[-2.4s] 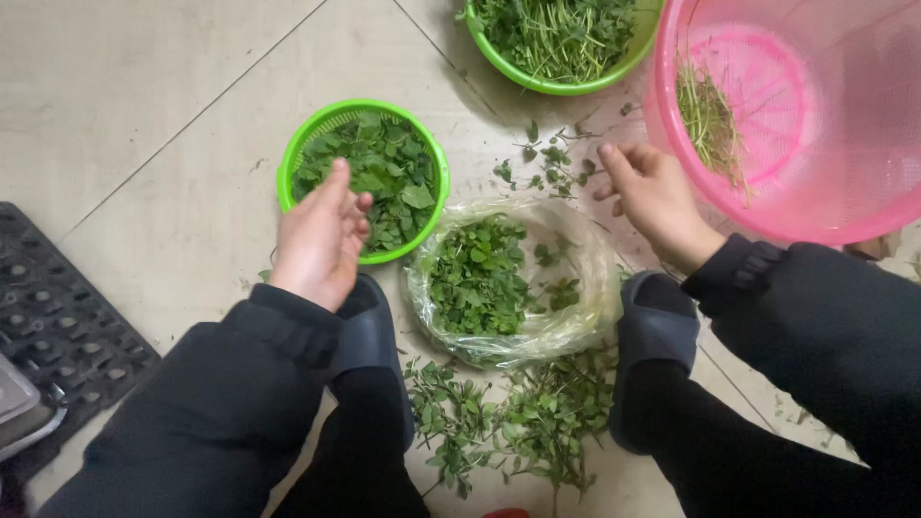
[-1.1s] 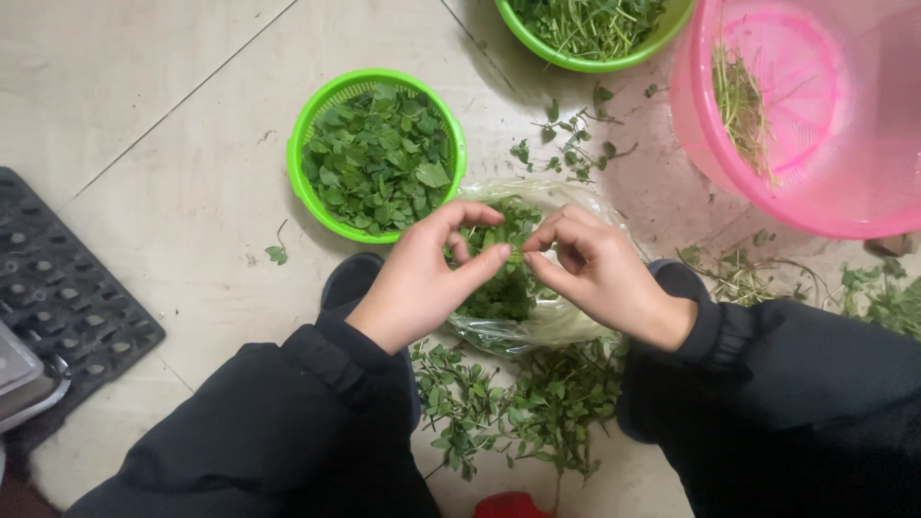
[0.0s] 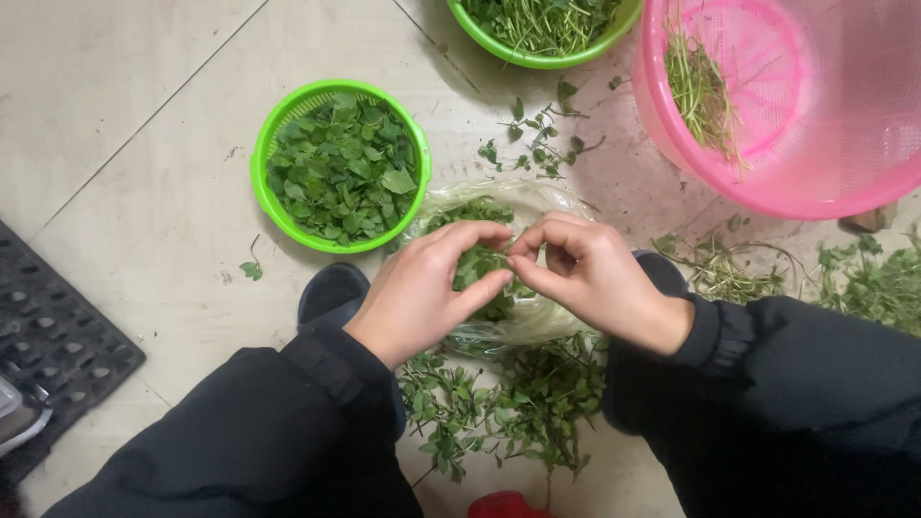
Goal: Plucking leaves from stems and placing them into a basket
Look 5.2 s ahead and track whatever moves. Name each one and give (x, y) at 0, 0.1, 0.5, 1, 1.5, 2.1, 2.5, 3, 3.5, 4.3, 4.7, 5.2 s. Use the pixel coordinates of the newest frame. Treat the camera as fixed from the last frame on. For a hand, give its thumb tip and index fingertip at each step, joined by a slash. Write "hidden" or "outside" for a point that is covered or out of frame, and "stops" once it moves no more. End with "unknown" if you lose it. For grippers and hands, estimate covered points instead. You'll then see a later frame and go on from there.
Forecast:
leafy sprig with pale stem: hidden hidden hidden hidden hidden hidden hidden (480, 238) (490, 246) (490, 250) stops
left hand: (497, 274)/(503, 234) (485, 267)/(496, 235) (482, 264)/(483, 256) (486, 270)/(488, 260) (346, 170)/(351, 150) (406, 210)/(427, 200) (455, 271)/(464, 245) (461, 241)/(459, 223) (466, 253)/(474, 232) (447, 253)/(451, 250) (454, 236)/(469, 230) (469, 251)/(475, 237)
right hand: (519, 264)/(519, 261) (520, 264)/(519, 261) (517, 265)/(518, 261) (517, 266)/(520, 263) (576, 144)/(579, 137) (539, 216)/(533, 204) (522, 276)/(514, 270) (518, 255)/(497, 232) (518, 244)/(509, 239) (523, 247)/(522, 246) (525, 245)/(525, 245) (522, 250)/(517, 247)

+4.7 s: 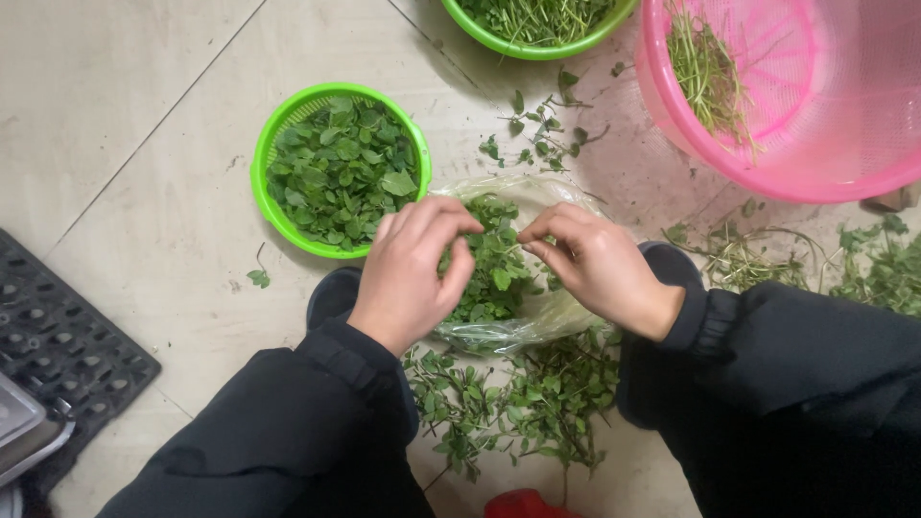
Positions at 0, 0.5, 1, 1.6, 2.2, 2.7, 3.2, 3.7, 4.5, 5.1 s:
left hand: (457, 238)/(473, 231) (474, 253)/(480, 237) (481, 264)/(479, 238) (481, 256)/(483, 254) (479, 261)/(482, 252) (468, 253)/(468, 244) (437, 220)/(441, 218) (318, 165)/(317, 145) (480, 258)/(484, 252) (358, 186)/(324, 148)
right hand: (532, 244)/(532, 244) (529, 249)/(524, 246) (526, 250)/(526, 243) (527, 245)/(526, 238) (528, 246)/(527, 239) (523, 259)/(521, 254) (522, 258)/(518, 258) (525, 245)/(522, 242) (519, 256)/(514, 251) (552, 211)/(551, 192)

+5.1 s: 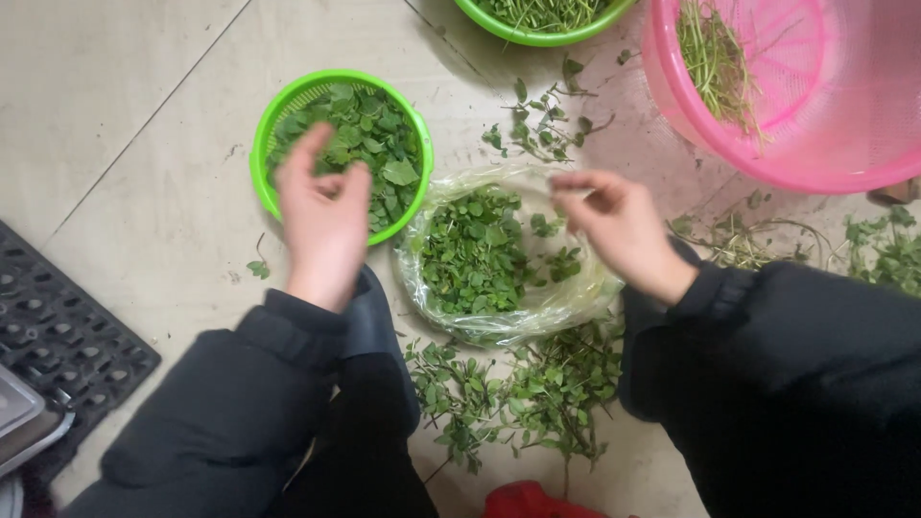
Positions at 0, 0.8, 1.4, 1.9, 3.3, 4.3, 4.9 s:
sprig with broad leaves: hidden (505, 252) (505, 250) (499, 254) (511, 252) (501, 219) (509, 242)
left hand: (361, 171)/(326, 133) (484, 307)/(507, 285) (485, 285)/(481, 235) (490, 275)/(488, 263) (462, 228)/(470, 214) (435, 216)/(455, 202) (481, 239)/(484, 234)
right hand: (557, 201)/(556, 181) (525, 263)/(528, 252) (527, 248)/(538, 273) (539, 250)/(529, 242) (555, 240)/(558, 247) (558, 213)/(559, 213) (532, 239)/(532, 244)

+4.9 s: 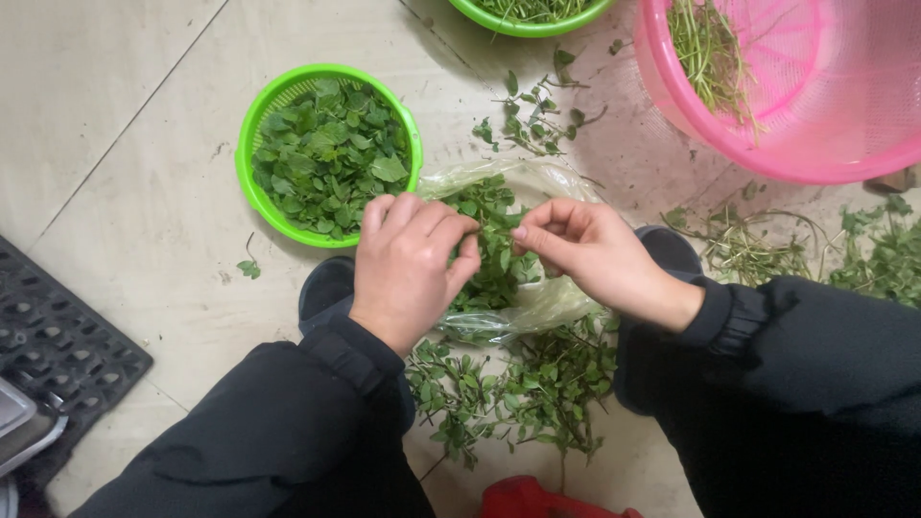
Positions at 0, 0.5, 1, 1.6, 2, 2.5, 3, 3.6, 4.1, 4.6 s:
sprig with broad leaves: (497, 235) (495, 236) (481, 222) (480, 215) (482, 216) (493, 233) (489, 233) (478, 232) (480, 244) (479, 224)
left hand: (468, 232)/(471, 227) (464, 229)/(467, 228) (295, 145)/(295, 137) (363, 199)/(329, 145) (339, 165)/(346, 137) (468, 246)/(472, 242) (461, 229)/(464, 228) (359, 190)/(349, 144) (375, 193)/(370, 148) (364, 182)/(349, 104)
right hand: (520, 231)/(519, 236) (515, 255)/(518, 254) (526, 242)/(527, 238) (523, 239)/(525, 234) (524, 233)/(526, 225) (525, 240)/(527, 236) (522, 242)/(532, 243) (531, 238)/(536, 233) (534, 247)/(534, 245) (527, 235)/(525, 234)

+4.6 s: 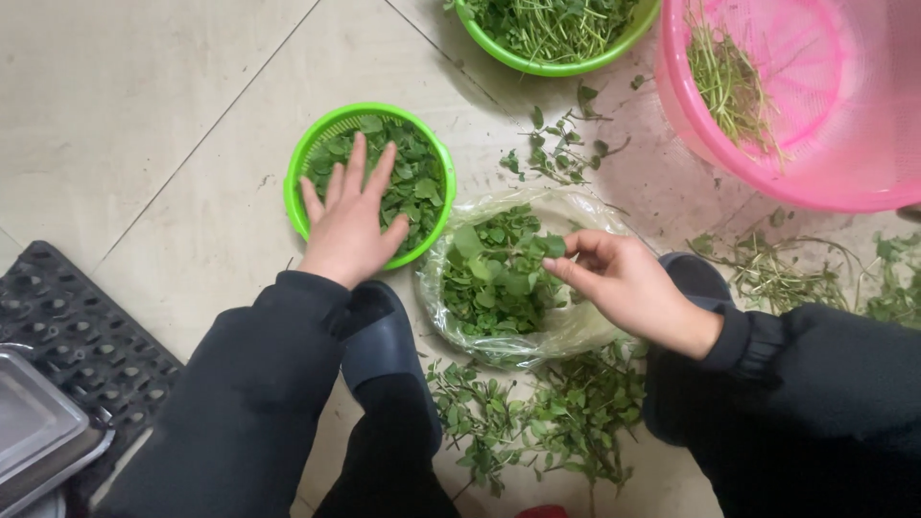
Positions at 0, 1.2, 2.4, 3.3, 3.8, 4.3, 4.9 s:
sprig with broad leaves: (507, 255) (499, 219) (512, 218) (507, 236) (513, 251) stops
left hand: (401, 215)/(390, 145) (523, 259)/(528, 254) (526, 265)/(527, 260) (364, 200)/(364, 172) (476, 247)/(497, 215) (480, 255)/(480, 244) (460, 240)/(473, 234)
right hand: (553, 266)/(551, 265) (540, 244)/(547, 270) (539, 247)/(542, 282) (550, 249)/(549, 262) (542, 261)/(547, 271) (545, 265)/(549, 274) (552, 260)/(557, 270)

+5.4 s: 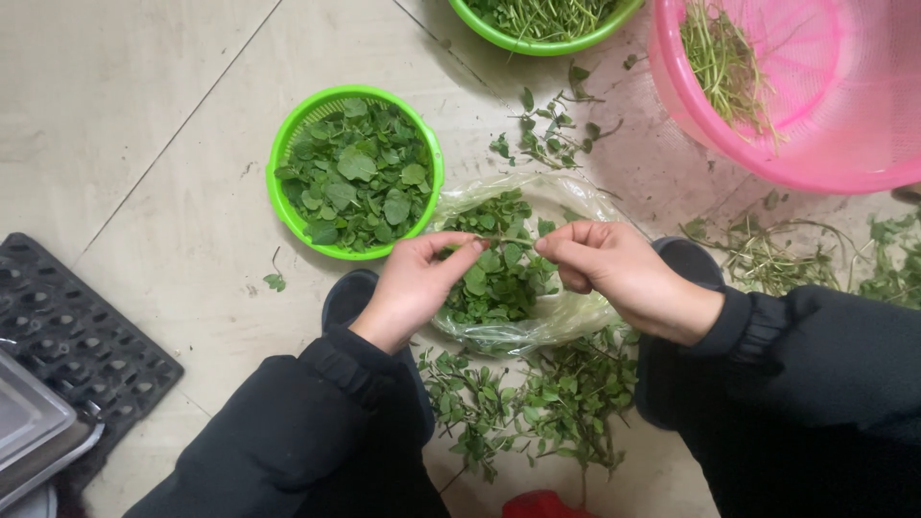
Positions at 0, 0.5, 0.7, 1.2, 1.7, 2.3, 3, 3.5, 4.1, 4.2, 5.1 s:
sprig with small leaves: hidden hidden hidden hidden (472, 256) (515, 242) (521, 250) stops
left hand: (475, 248)/(477, 243) (366, 181)/(373, 171) (373, 188)/(351, 141) (468, 262)/(482, 258) (449, 267)/(455, 263) (492, 252)/(490, 217) (501, 260)/(495, 224) (495, 257)/(488, 225) (494, 257)/(487, 228) (496, 258)/(486, 229) (500, 265)/(492, 240)
right hand: (538, 246)/(545, 257) (617, 130)/(608, 148) (619, 150)/(614, 159) (554, 246)/(545, 240) (550, 255)/(539, 249) (534, 247)/(536, 204) (538, 251)/(534, 247) (539, 259)/(544, 261) (546, 253)/(547, 254) (547, 254)/(544, 256) (540, 245)/(534, 252)

